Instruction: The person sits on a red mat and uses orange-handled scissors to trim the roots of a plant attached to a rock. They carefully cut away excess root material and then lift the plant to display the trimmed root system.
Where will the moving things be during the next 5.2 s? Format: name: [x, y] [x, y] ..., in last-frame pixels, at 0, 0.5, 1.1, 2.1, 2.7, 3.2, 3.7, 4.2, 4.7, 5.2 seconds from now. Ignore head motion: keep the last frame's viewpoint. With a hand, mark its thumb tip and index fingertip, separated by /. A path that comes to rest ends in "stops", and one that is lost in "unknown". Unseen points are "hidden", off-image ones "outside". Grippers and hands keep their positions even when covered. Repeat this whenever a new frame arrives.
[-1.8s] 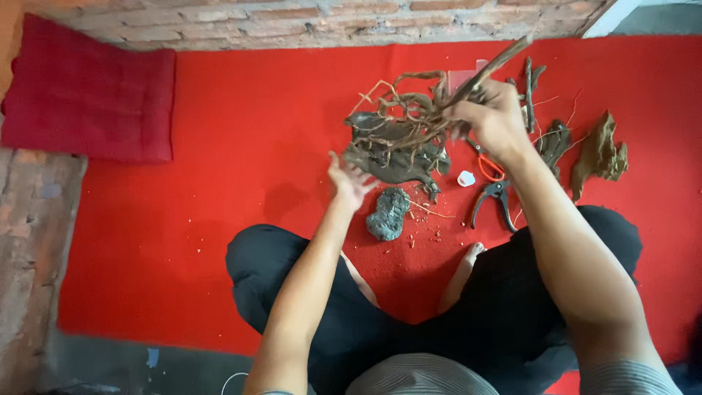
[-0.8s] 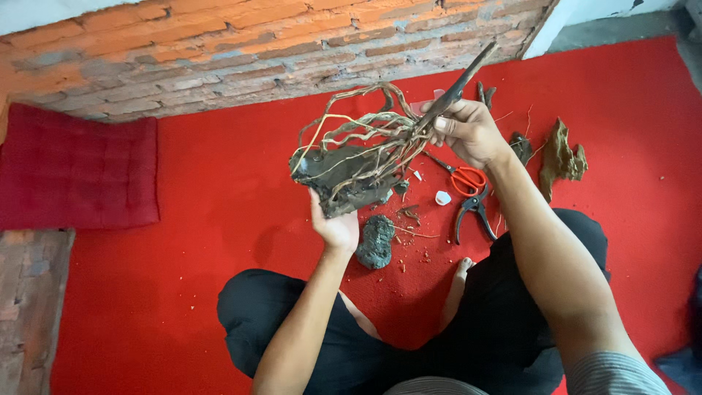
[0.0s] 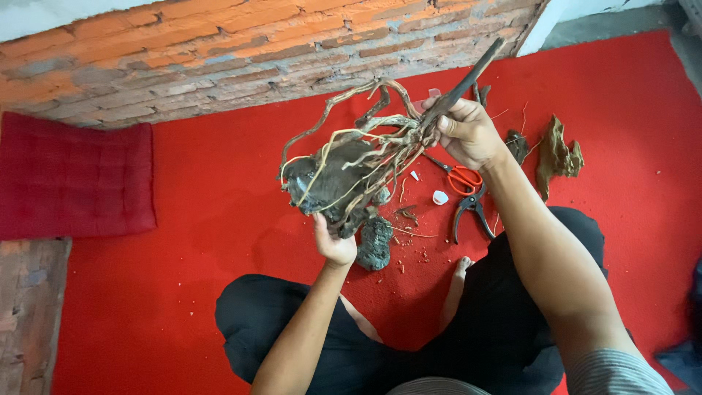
driftwood tree with tangled roots on a dark base: [360, 160] [366, 158] [372, 158] [372, 157] [369, 158] [367, 159] [366, 156] [363, 157] [365, 160] [381, 167]
left hand: [314, 212]/[320, 187] [310, 193]/[326, 167] [346, 192]/[349, 171] [342, 192]/[347, 172] [343, 193]/[347, 173] [349, 196]/[341, 171] [358, 198]/[340, 173] [349, 199]/[332, 178] [345, 194]/[334, 172] [330, 183]/[336, 189]
right hand: [435, 122]/[427, 103] [432, 111]/[423, 95] [429, 110]/[431, 101] [423, 117]/[429, 111] [423, 117]/[427, 111] [424, 115]/[429, 113] [432, 120]/[424, 100] [435, 122]/[427, 102] [433, 119]/[428, 101] [426, 123]/[436, 116]

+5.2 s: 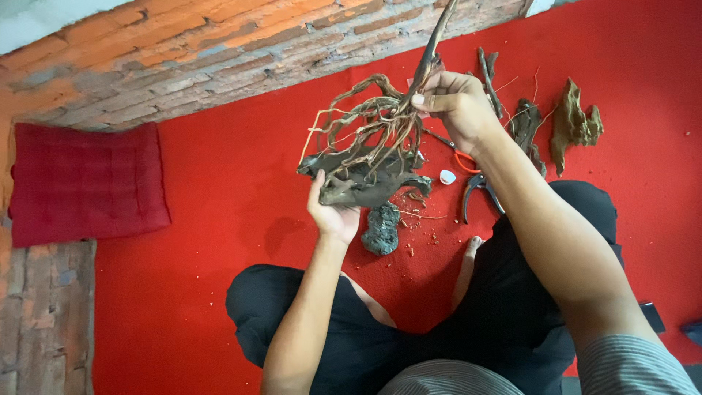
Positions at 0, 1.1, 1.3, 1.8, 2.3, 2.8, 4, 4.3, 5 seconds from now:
driftwood tree with tangled roots on a dark base: [371, 154] [375, 156] [373, 157] [371, 156] [374, 159] [372, 166] [330, 156] stops
left hand: [321, 173]/[328, 179] [306, 176]/[344, 160] [304, 172]/[338, 164] [302, 174]/[336, 165] [301, 175]/[337, 163] [297, 176]/[329, 163] [298, 222]/[286, 203] [299, 225]/[282, 205] [305, 213]/[276, 194]
right hand: [414, 103]/[424, 94] [402, 109]/[422, 105] [395, 114]/[409, 105] [394, 114]/[409, 105] [389, 120]/[407, 112] [380, 138]/[400, 130] [409, 120]/[408, 94] [407, 119]/[407, 94] [399, 125]/[400, 105]

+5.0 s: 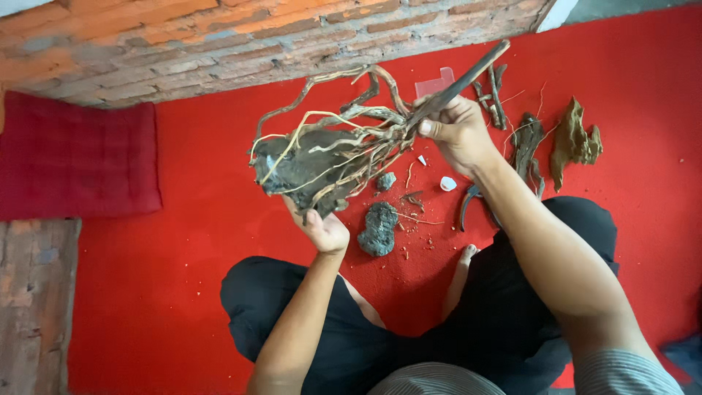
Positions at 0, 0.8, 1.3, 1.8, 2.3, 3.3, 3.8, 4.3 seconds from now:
driftwood tree with tangled roots on a dark base: [342, 151] [376, 160] [384, 155] [383, 157] [381, 158] [375, 155] [382, 157] [385, 162]
left hand: [312, 209]/[284, 187] [312, 176]/[330, 167] [357, 167]/[353, 163] [371, 168]/[355, 160] [359, 166]/[355, 163] [362, 169]/[351, 164] [355, 169]/[354, 165] [348, 170]/[358, 170]
right hand: [416, 128]/[418, 108] [414, 128]/[423, 117] [415, 121]/[426, 112] [415, 120]/[426, 110] [415, 121]/[428, 111] [425, 110]/[425, 110] [412, 125]/[412, 107] [410, 125]/[410, 117]

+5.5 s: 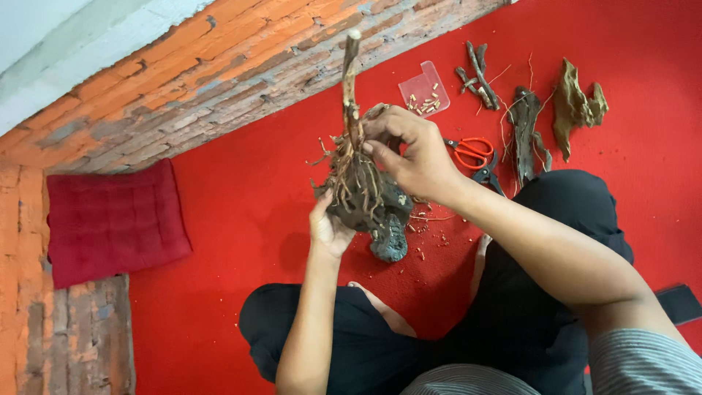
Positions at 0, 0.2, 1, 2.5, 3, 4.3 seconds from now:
driftwood tree with tangled roots on a dark base: [360, 176] [360, 172] [338, 162] [339, 162] [335, 163] [327, 166]
left hand: [332, 191]/[344, 186] [330, 189]/[342, 186] [329, 188]/[314, 183] [349, 193]/[318, 182] [339, 189]/[310, 182] [332, 187]/[291, 186]
right hand: [364, 142]/[362, 137] [368, 141]/[365, 136] [363, 142]/[366, 123] [378, 126]/[386, 117] [374, 128]/[382, 116] [370, 134]/[376, 120]

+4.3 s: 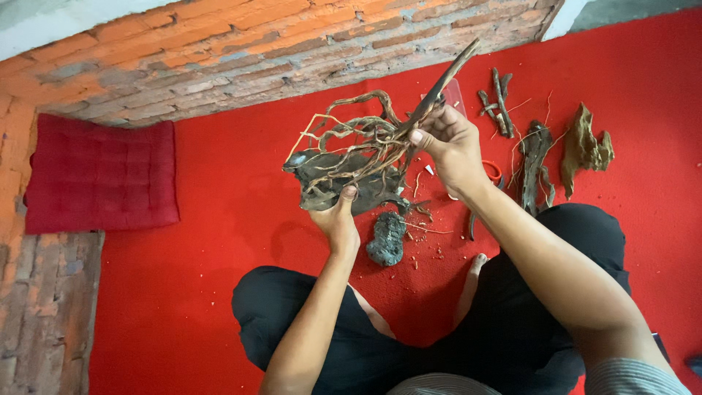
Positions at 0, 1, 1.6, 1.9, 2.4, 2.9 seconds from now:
driftwood tree with tangled roots on a dark base: [360, 156] [356, 155] [359, 156] [352, 156] [366, 159] [391, 173]
left hand: [359, 178]/[316, 169] [366, 178]/[330, 169] [351, 173]/[316, 169] [363, 193]/[304, 177] [347, 180]/[319, 169] [352, 171]/[360, 172]
right hand: [411, 132]/[420, 120] [416, 127]/[425, 111] [418, 127]/[426, 114] [422, 125]/[428, 110] [423, 124]/[431, 113] [421, 128]/[437, 122]

